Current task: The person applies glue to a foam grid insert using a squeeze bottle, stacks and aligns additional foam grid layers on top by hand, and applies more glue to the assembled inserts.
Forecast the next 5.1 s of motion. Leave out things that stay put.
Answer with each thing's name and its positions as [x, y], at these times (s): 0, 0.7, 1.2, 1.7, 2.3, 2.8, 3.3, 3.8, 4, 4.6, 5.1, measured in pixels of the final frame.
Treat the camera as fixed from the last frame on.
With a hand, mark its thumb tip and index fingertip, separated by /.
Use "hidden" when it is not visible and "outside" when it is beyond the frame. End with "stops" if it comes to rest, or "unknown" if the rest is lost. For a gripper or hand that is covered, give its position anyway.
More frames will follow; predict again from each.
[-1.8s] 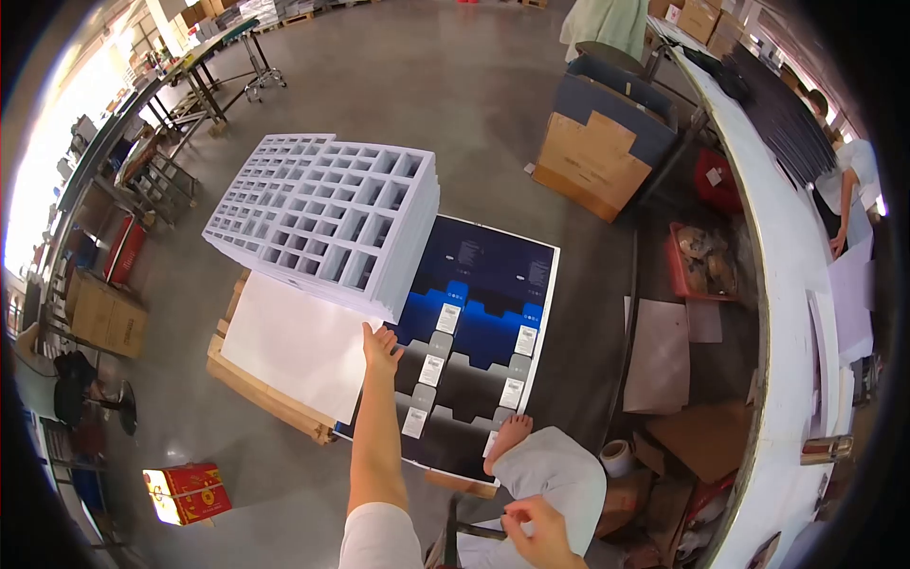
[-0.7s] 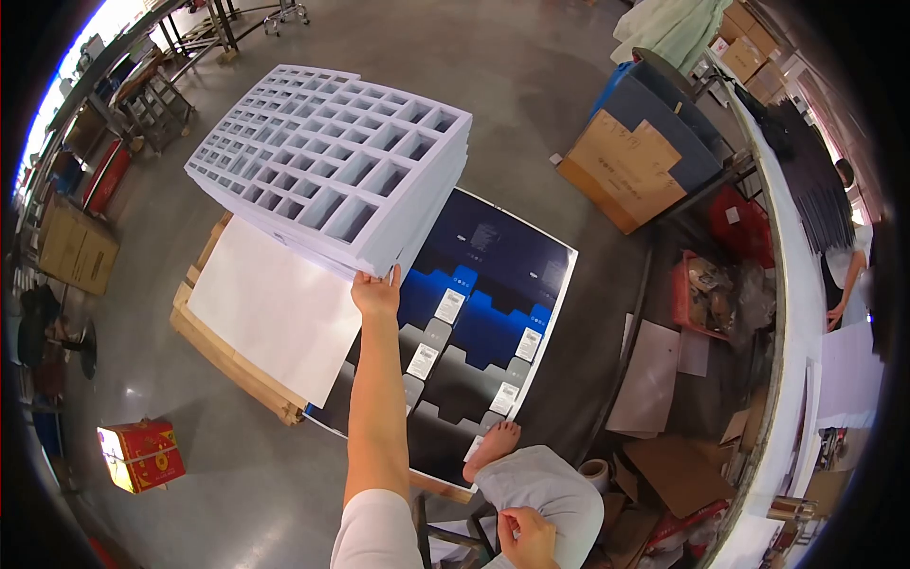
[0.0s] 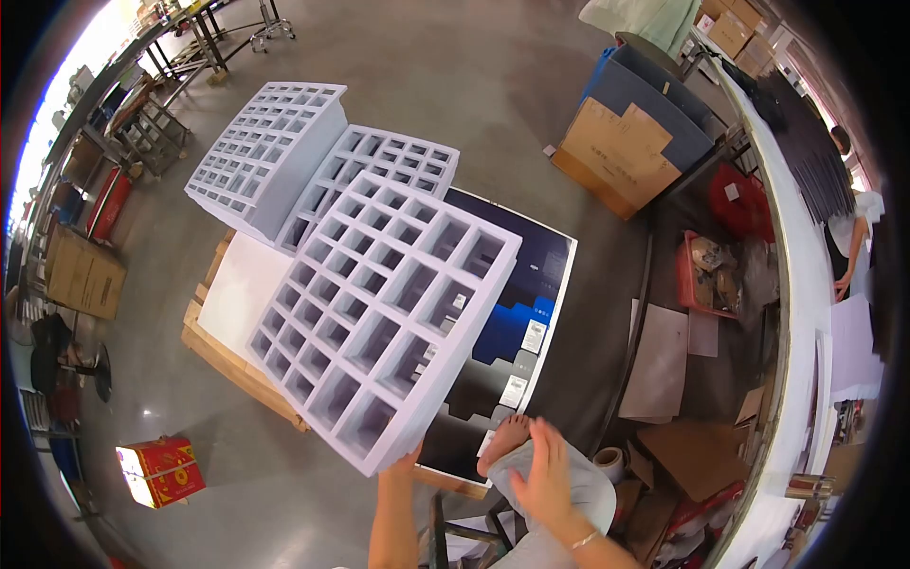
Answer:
large stack of white foam grid inserts: [384, 313] [366, 331] hidden hidden hidden hidden hidden outside hidden hidden hidden
right hand: [513, 469]/[531, 428] [433, 433]/[400, 406] outside unknown

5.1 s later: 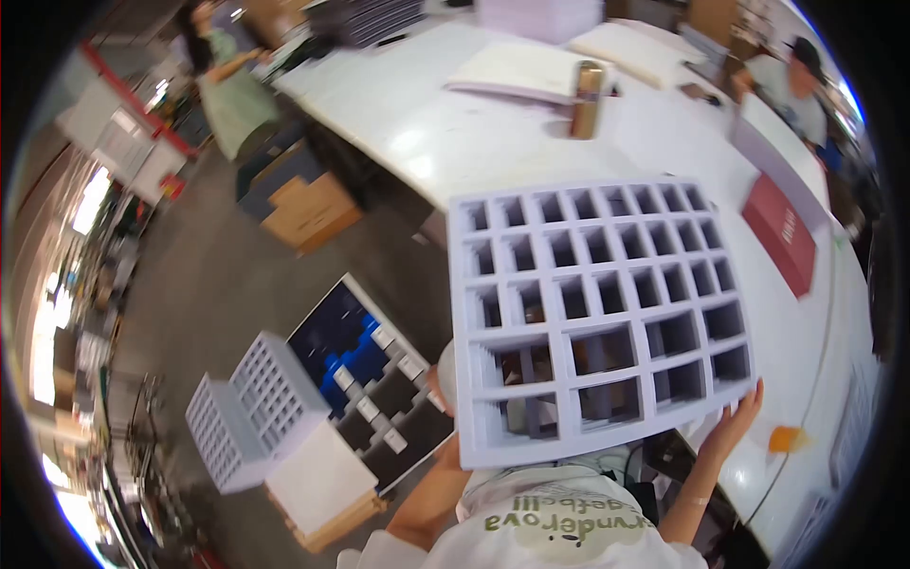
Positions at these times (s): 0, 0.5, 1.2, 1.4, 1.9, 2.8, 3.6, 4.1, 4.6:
large stack of white foam grid inserts: [600, 316] [652, 351] [673, 357] [673, 361] [666, 350] [672, 350] [683, 353] [674, 360] [671, 360]
left hand: [475, 385]/[490, 377] [524, 440]/[526, 432] [558, 367]/[579, 368] [574, 375]/[581, 365] [573, 383]/[576, 365] [577, 376]/[575, 356] [640, 463]/[669, 414] [662, 358]/[684, 332] [668, 385]/[688, 356]
right hand: [754, 393]/[758, 379] [692, 496]/[681, 479] [722, 501]/[719, 468] [724, 510]/[724, 466] [719, 497]/[718, 465] [711, 504]/[713, 472] [703, 484]/[704, 464] [695, 489]/[694, 467] [699, 490]/[697, 475]

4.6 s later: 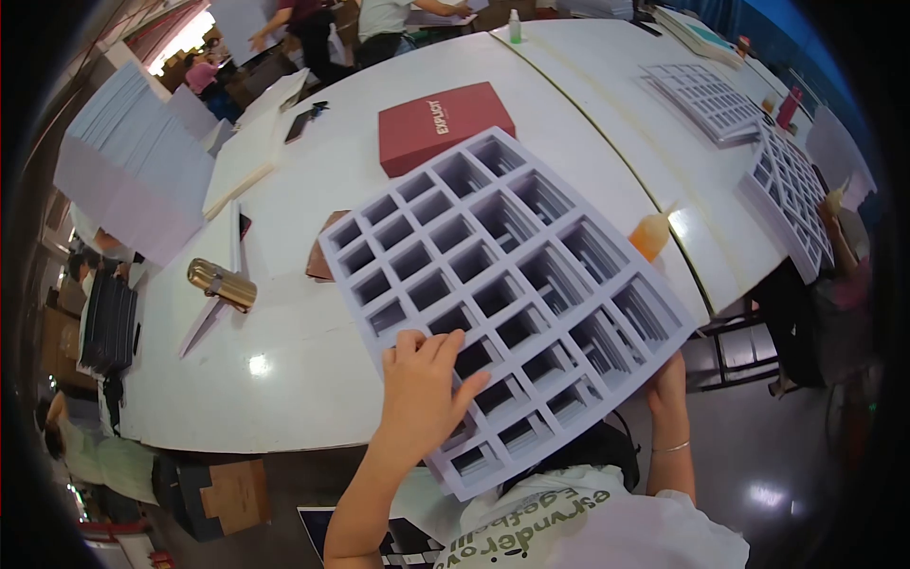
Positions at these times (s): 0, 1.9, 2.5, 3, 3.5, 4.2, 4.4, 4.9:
small stack of white foam grid inserts: hidden hidden [265, 419] [192, 456] [159, 452] [165, 451] [165, 452] [177, 456]
single white foam grid sheet: hidden hidden [544, 267] [264, 400] [268, 392] [267, 387] [270, 385] [282, 385]
small white foam cutout piece: hidden hidden hidden [348, 334] [348, 334] [346, 309] [350, 309] [360, 240]

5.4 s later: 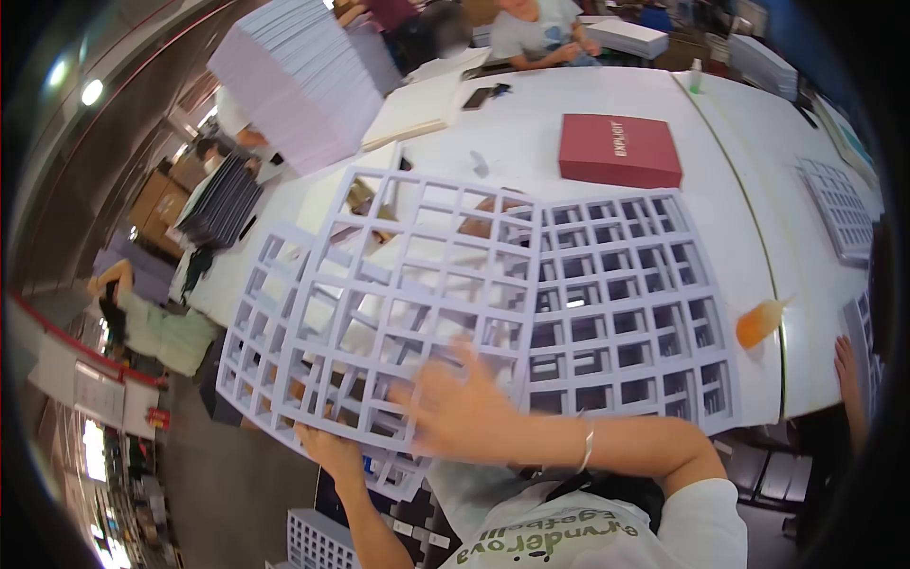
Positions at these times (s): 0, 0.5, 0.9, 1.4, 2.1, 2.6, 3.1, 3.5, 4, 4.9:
small stack of white foam grid inserts: [284, 341] [339, 371] [323, 363] [395, 246] [643, 305] [609, 255] [379, 316] [352, 332] [359, 318] [370, 322]
single white foam grid sheet: [412, 306] [394, 304] [639, 227] [638, 299] hidden hidden [611, 319] [611, 319] [611, 319] [627, 312]
left hand: [342, 420]/[329, 409] [335, 423]/[322, 411] [307, 429]/[296, 421] [337, 349]/[329, 339] [618, 342]/[609, 332] [464, 323]/[470, 307] [325, 401]/[340, 387] [295, 379]/[309, 369] [360, 364]/[346, 354] [522, 411]/[507, 367]
right hand: [425, 431]/[402, 383] [460, 447]/[435, 419] [699, 390]/[726, 354] [652, 415]/[671, 383] [686, 419]/[683, 391] [635, 484]/[670, 391] [451, 362]/[452, 335] [417, 354]/[425, 331] [731, 424]/[748, 409] [723, 404]/[738, 384]

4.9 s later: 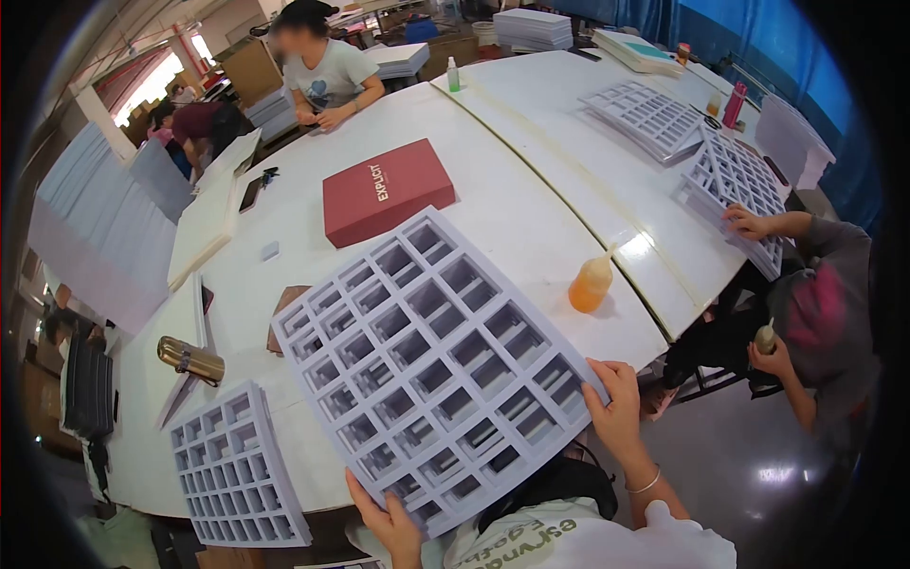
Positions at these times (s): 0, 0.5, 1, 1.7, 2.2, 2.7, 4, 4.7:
single white foam grid sheet: [434, 363] [431, 366] [434, 371] [444, 366] [435, 373] [432, 376] [413, 364] [417, 377]
right hand: [588, 390]/[593, 363] [587, 383]/[585, 359] [594, 383]/[579, 362] [597, 381]/[594, 354] outside/[766, 564] unknown

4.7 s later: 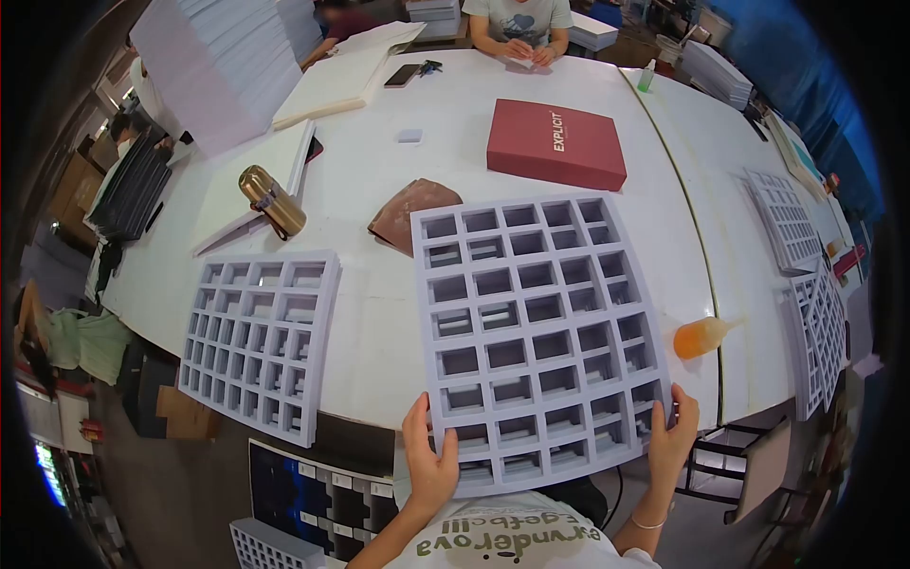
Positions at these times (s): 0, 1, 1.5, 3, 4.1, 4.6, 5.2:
single white foam grid sheet: [537, 339] [528, 341] [516, 347] [568, 342] [223, 252] [261, 277] [283, 285]
left hand: [448, 434]/[427, 397] [426, 438]/[428, 412] [418, 441]/[422, 419] [536, 492]/[553, 443] [174, 437]/[183, 393] [200, 425]/[215, 386] [217, 424]/[227, 391]
right hand: [660, 409]/[675, 389] [525, 421]/[522, 397] [550, 420]/[552, 397] [688, 429]/[704, 419] [630, 393]/[634, 381] [625, 396]/[629, 385] [621, 397]/[624, 389]

